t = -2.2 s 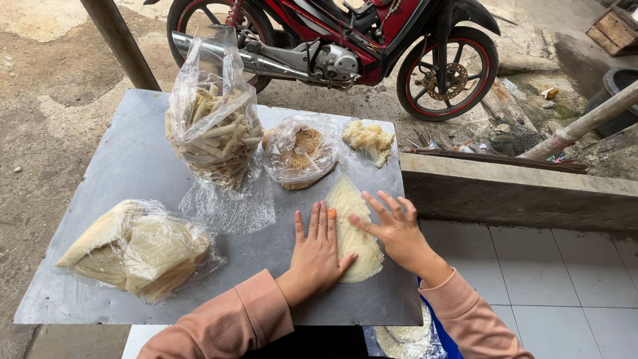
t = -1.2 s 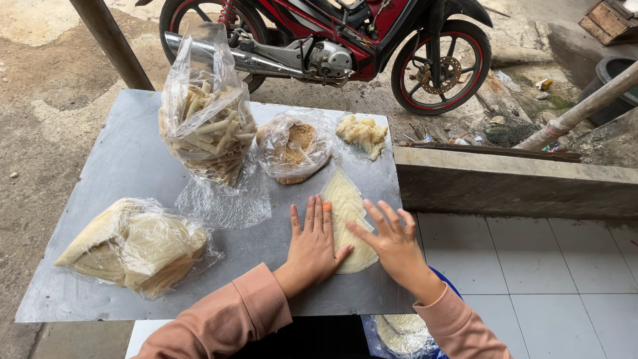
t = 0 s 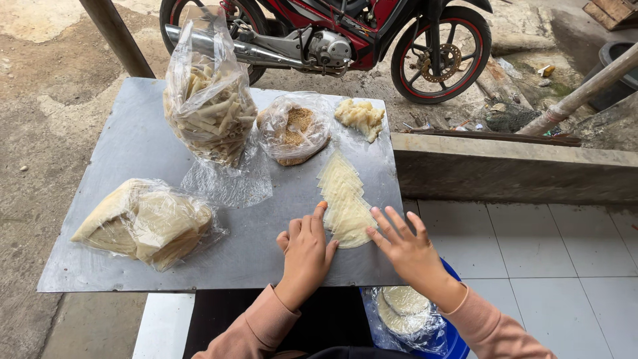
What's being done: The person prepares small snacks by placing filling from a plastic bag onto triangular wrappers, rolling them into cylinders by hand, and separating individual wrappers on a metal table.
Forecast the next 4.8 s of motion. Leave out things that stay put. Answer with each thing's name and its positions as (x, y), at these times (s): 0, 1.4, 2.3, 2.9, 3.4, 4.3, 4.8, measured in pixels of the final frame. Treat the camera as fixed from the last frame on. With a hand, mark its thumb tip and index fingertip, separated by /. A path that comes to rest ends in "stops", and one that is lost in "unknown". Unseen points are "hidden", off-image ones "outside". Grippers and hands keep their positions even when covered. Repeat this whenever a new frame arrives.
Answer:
triangular pastry wrapper: hidden (299, 218) (297, 216) (293, 220) (288, 226) (286, 222) (287, 220)
small clear plastic spoon: hidden hidden hidden (326, 143) (326, 192) (307, 223) (331, 140)
fanned stack of triangular wrappers: (344, 200) (330, 195) stops
left hand: (335, 245)/(322, 204) (284, 225)/(274, 206) (286, 225)/(273, 201) (283, 228)/(266, 201) (272, 231)/(258, 203) (266, 223)/(256, 201) (274, 226)/(263, 200)
right hand: (389, 243)/(369, 227) (302, 195)/(308, 181) (324, 122)/(322, 124) (345, 134)/(336, 135) (355, 188)/(346, 187) (329, 224)/(321, 222) (349, 139)/(342, 134)

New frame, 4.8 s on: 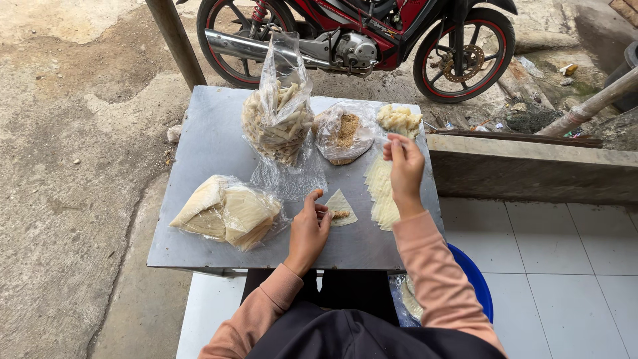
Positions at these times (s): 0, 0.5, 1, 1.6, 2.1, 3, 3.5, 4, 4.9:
left hand: (328, 214)/(319, 191) (332, 214)/(325, 191) (335, 214)/(326, 190) (337, 214)/(327, 189) (336, 214)/(330, 191) (334, 215)/(339, 198) (334, 210)/(332, 190) (338, 208)/(330, 190) (337, 203)/(338, 188)
right hand: (394, 141)/(387, 136) (361, 214)/(368, 207) (354, 217)/(359, 216) (351, 216)/(355, 207) (343, 215)/(342, 210) (339, 227)/(338, 213) (337, 214)/(348, 208) (342, 208)/(348, 208) (343, 206)/(347, 203)

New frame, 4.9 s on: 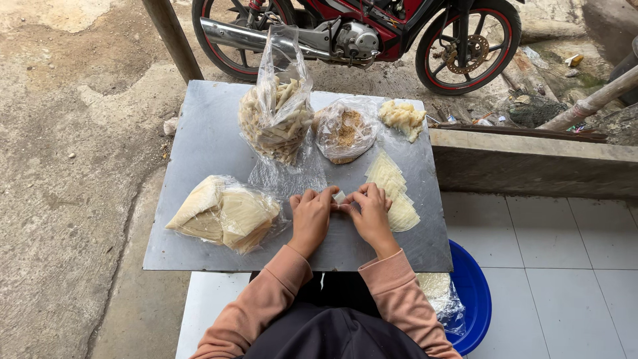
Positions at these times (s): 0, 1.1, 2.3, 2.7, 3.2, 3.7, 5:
triangular pastry wrapper: hidden hidden hidden hidden (380, 215) (341, 216) (343, 220)
small clear plastic spoon: hidden hidden (359, 109) (360, 116) (362, 123) (363, 130) (359, 219)
left hand: (334, 204)/(335, 190) (346, 193)/(344, 168) (376, 209)/(371, 185) (387, 222)/(391, 201) (368, 222)/(367, 193) (326, 218)/(320, 192) (329, 222)/(320, 199)
right hand: (341, 207)/(345, 203) (366, 171)/(373, 172) (362, 109)/(368, 107) (369, 106)/(370, 109) (369, 111)/(368, 114) (374, 114)/(367, 121) (380, 215)/(373, 216)

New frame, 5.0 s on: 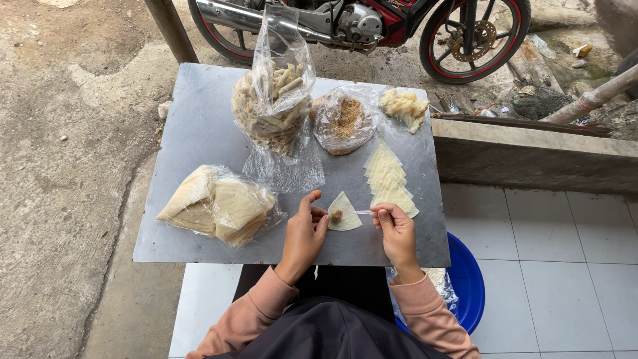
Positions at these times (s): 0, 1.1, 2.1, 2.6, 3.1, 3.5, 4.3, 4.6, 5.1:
triangular pastry wrapper: (342, 213) (341, 211) (340, 205) (341, 203) (339, 203) (343, 201) (341, 200) (342, 202) (343, 188)
small clear plastic spoon: (358, 212) (349, 133) stops
left hand: (326, 216)/(318, 192) (333, 214)/(324, 188) (334, 214)/(328, 186) (334, 219)/(339, 202) (337, 213)/(332, 192) (337, 212)/(340, 199) (337, 204)/(333, 191) (335, 206)/(337, 192) (338, 178)/(328, 151)
right hand: (380, 209)/(373, 209) (372, 150)/(382, 135) (343, 221)/(343, 212) (338, 229)/(339, 214) (340, 215)/(348, 211) (346, 216)/(348, 212) (344, 206)/(350, 205) (344, 211)/(349, 205) (345, 178)/(352, 173)

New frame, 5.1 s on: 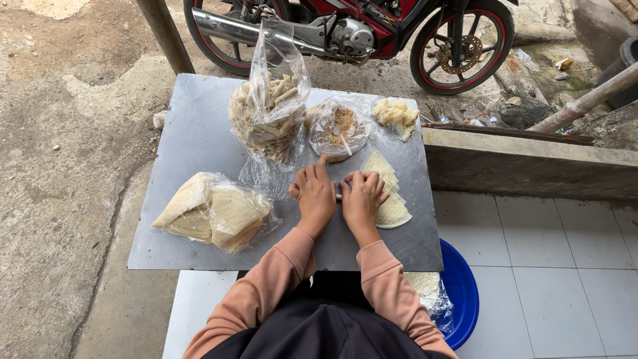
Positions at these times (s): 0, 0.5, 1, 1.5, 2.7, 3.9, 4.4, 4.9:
triangular pastry wrapper: (339, 195) (343, 169) hidden hidden hidden hidden hidden hidden
triangular pastry wrapper: hidden (381, 203) (384, 204) (339, 196) (340, 207) stops
small clear plastic spoon: (345, 144) (345, 144) (345, 144) (345, 144) (350, 134) (354, 209) (362, 213) (351, 128)
plastic bag of rolled snacks: (268, 110) (268, 110) (278, 109) (279, 99) (269, 104) stops
left hand: (335, 185)/(324, 159) (342, 169)/(340, 151) (272, 77)/(250, 30) (276, 86)/(260, 58) (326, 214)/(317, 192) (323, 215)/(316, 194) (318, 215)/(317, 195) (329, 217)/(322, 194)
right hand: (341, 185)/(348, 181) (369, 223)/(377, 216) (379, 218)/(382, 215) (329, 210)/(331, 203) (367, 125)/(359, 129) (375, 207)/(367, 208) (391, 215)/(384, 213) (359, 137)/(364, 122)

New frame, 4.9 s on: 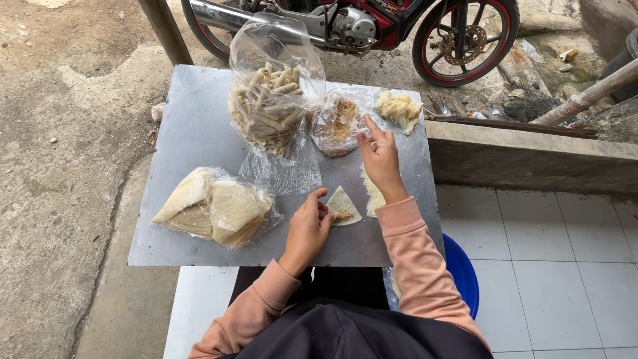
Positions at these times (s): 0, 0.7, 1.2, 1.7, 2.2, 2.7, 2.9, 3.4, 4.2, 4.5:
left hand: (332, 215)/(324, 191) (335, 214)/(328, 190) (335, 215)/(329, 190) (335, 215)/(329, 190) (334, 215)/(328, 190) (335, 229)/(338, 199) (333, 224)/(343, 204) (337, 215)/(338, 199) (337, 211)/(336, 193) (337, 206)/(330, 183)
right hand: (363, 133)/(368, 117) (361, 216)/(364, 216) (359, 215)/(367, 211) (349, 214)/(353, 212) (347, 221)/(346, 211) (347, 221)/(341, 213) (342, 223)/(341, 214) (343, 212)/(342, 211) (342, 212)/(345, 209) (342, 206)/(349, 205)

